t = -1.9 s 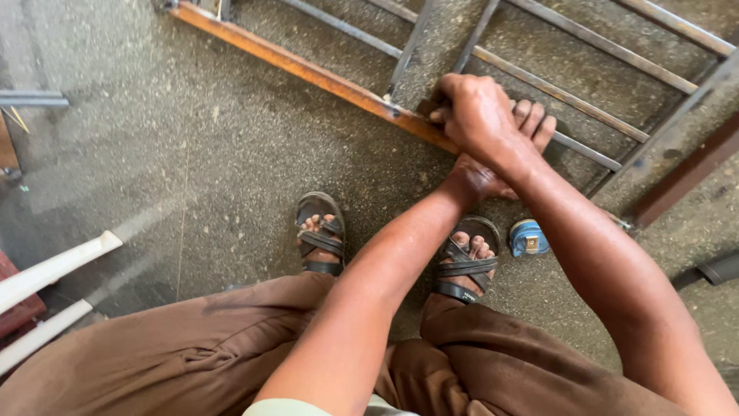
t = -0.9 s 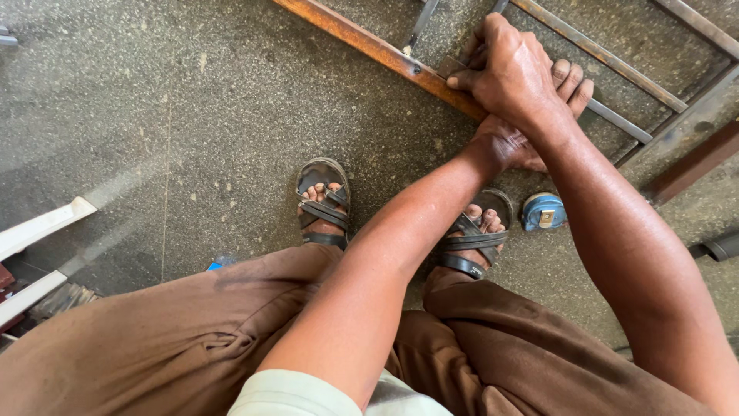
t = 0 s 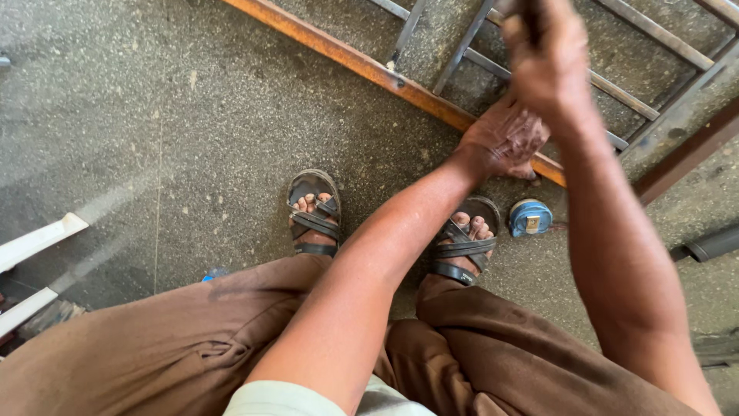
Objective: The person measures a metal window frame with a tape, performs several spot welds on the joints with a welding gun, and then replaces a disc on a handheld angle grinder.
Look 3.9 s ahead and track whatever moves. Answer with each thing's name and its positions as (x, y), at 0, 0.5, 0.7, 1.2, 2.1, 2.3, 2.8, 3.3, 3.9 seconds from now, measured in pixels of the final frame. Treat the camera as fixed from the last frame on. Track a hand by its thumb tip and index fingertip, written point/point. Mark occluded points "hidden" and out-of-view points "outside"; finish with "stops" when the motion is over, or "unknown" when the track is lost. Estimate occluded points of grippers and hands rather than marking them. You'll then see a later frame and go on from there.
small rusty flat metal piece: (520, 14) (478, 64) (474, 62) (472, 66) (427, 81) stops
left hand: (532, 151)/(553, 93) (500, 145)/(520, 112) (528, 170)/(540, 125) (529, 174)/(542, 127) (542, 129)/(564, 84) (540, 136)/(561, 86) (553, 116)/(561, 84) (555, 114)/(564, 82) (545, 122)/(562, 84)
right hand: (509, 27)/(512, 17) (506, 59)/(509, 56) (505, 58)/(508, 57) (501, 62)/(502, 61) (439, 91)/(445, 71) (440, 92)/(444, 72) (446, 86)/(443, 70) (440, 89)/(440, 65) (439, 87)/(437, 63)

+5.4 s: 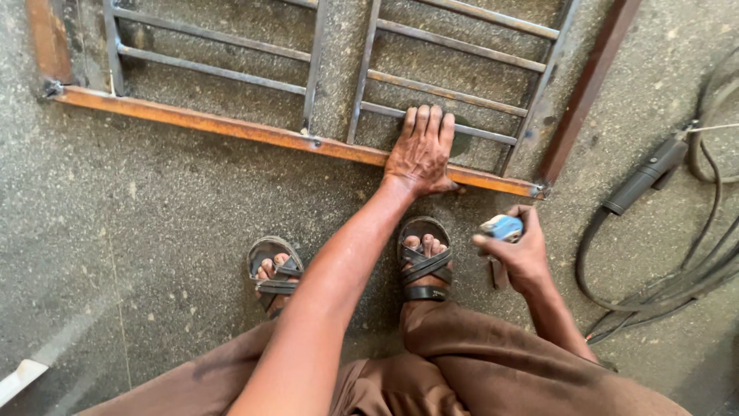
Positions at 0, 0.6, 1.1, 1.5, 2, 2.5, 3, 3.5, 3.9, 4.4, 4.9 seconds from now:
blue tape measure: (502, 228) (563, 358) (579, 360) (517, 130) (490, 97) (489, 97) (490, 96) (492, 95) (490, 95) (518, 105) (471, 231)
left hand: (453, 187)/(445, 111) (445, 183)/(434, 105) (443, 169)/(434, 100) (450, 189)/(436, 111) (447, 177)/(437, 110) (449, 188)/(437, 114) (448, 182)/(437, 114) (448, 184)/(437, 114) (449, 187)/(436, 114) (442, 181)/(438, 115) (437, 186)/(430, 115)
right hand: (470, 236)/(500, 211) (608, 386)/(543, 375) (600, 386)/(540, 385) (497, 141)/(493, 130) (475, 107)/(483, 92) (474, 107)/(484, 94) (480, 107)/(485, 93) (480, 107)/(487, 92) (479, 107)/(486, 92) (493, 119)/(506, 99) (489, 158)/(502, 159)

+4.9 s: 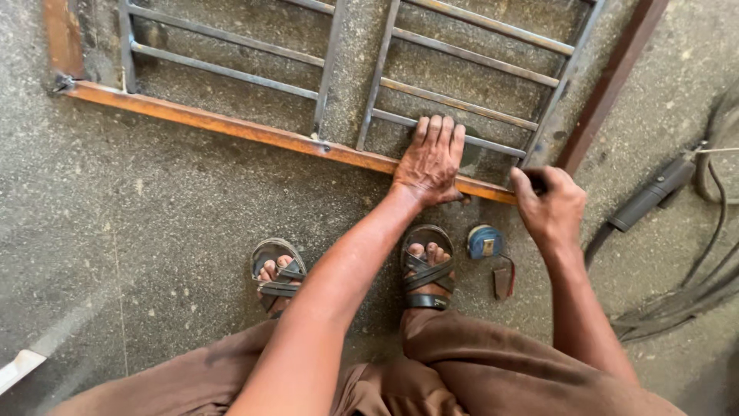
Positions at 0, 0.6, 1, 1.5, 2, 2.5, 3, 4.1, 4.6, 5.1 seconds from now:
blue tape measure: (484, 242) (484, 242) (484, 242) (484, 242) (481, 245) (502, 254) outside (435, 90) (431, 92) (441, 88)
left hand: (456, 194)/(457, 122) (466, 199)/(461, 119) (466, 201)/(463, 119) (465, 201)/(463, 120) (465, 201)/(463, 122) (461, 197)/(468, 121) (466, 196)/(475, 114) (448, 185)/(453, 138) (456, 194)/(461, 143) (459, 195)/(466, 138)
right hand: (513, 171)/(526, 173) (519, 172)/(528, 170) (517, 172)/(528, 170) (519, 178)/(532, 170) (464, 257)/(484, 225) (512, 244)/(493, 223) outside (453, 82)/(440, 83) (448, 82)/(436, 83) (457, 80)/(445, 82)

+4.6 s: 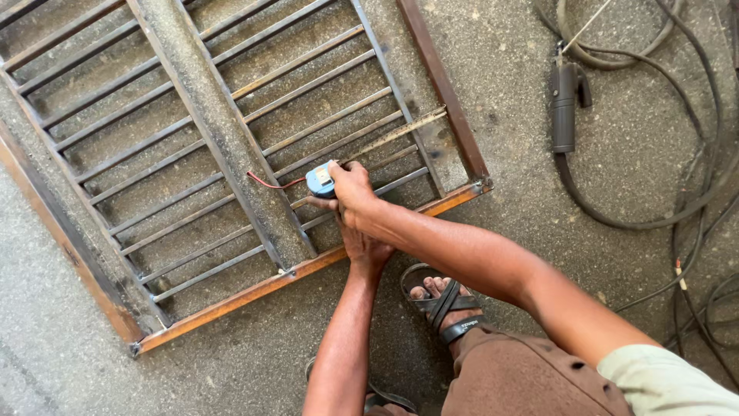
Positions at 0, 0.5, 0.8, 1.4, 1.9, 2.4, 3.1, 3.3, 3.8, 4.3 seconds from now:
blue tape measure: (323, 180) (324, 174) (307, 195) (337, 176) (333, 170) (331, 168) (305, 171) (301, 176) (305, 170) (310, 168)
left hand: (404, 218)/(370, 189) (409, 216)/(370, 182) (410, 232)/(368, 193) (409, 235)/(354, 191) (410, 237)/(353, 189) (410, 233)/(355, 186) (393, 231)/(346, 188) (394, 229)/(346, 188) (393, 231)/(347, 189) (399, 231)/(351, 190)
right hand: (331, 164)/(332, 168) (332, 159)/(334, 163) (289, 188)/(297, 177) (351, 162)/(356, 164) (351, 157)/(354, 158) (352, 161)/(348, 155) (323, 156)/(322, 159) (314, 161)/(319, 161) (319, 154)/(315, 161) (322, 154)/(318, 160)

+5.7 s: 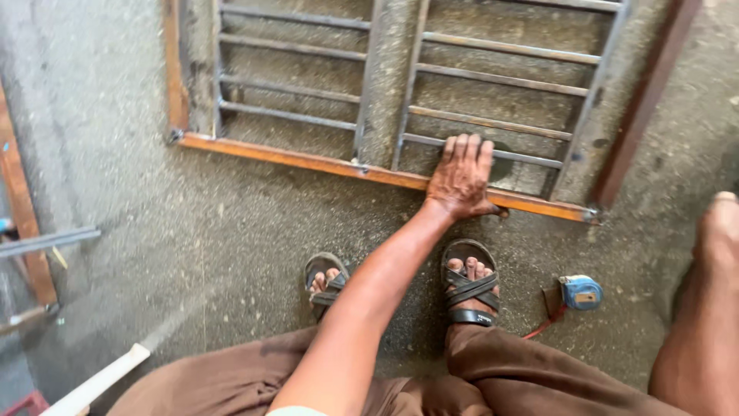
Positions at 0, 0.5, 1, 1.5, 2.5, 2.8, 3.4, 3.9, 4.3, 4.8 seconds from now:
black welding electrode holder with rod: hidden (684, 250) (572, 235) (560, 228) (547, 238) (525, 261) (522, 260) (515, 254) (514, 251) (508, 254)
left hand: (498, 216)/(484, 140) (496, 207)/(481, 136) (493, 208)/(479, 138) (491, 204)/(479, 139) (498, 204)/(479, 138) (494, 206)/(479, 138) (491, 201)/(479, 137) (489, 200)/(480, 131) (491, 201)/(481, 130) (488, 194)/(477, 128)
right hand: (681, 194)/(732, 196) (682, 269)/(685, 230) (540, 275)/(578, 191) (531, 263)/(562, 186) (525, 279)/(542, 195) (515, 294)/(523, 212) (513, 291)/(517, 213) (512, 286)/(514, 208) (507, 288)/(514, 208) (507, 281)/(508, 209)

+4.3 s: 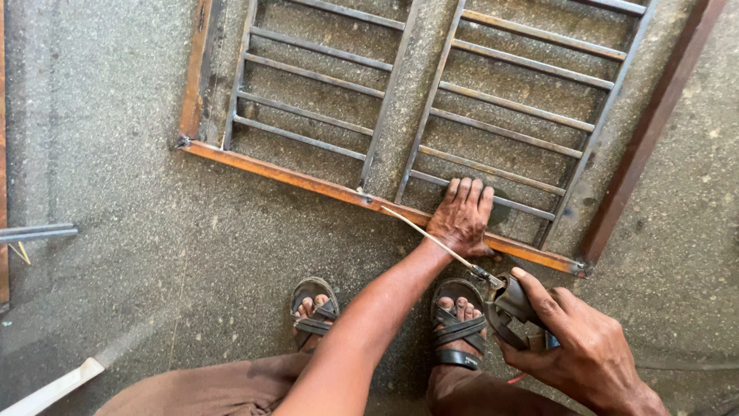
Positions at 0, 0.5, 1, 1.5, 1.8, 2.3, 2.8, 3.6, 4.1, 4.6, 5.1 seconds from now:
black welding electrode holder with rod: (515, 307) (509, 310) (501, 318) (501, 314) (498, 310) (499, 296) (647, 231) outside (725, 246) (715, 268) (579, 267)
right hand: (507, 344)/(521, 267) (507, 337)/(517, 267) (494, 350)/(503, 269) (491, 338)/(502, 269) (489, 335)/(502, 270) (488, 324)/(508, 260) (592, 232)/(673, 203) (671, 228)/outside (658, 245)/outside (660, 275)/(686, 280) (551, 301)/(587, 231)

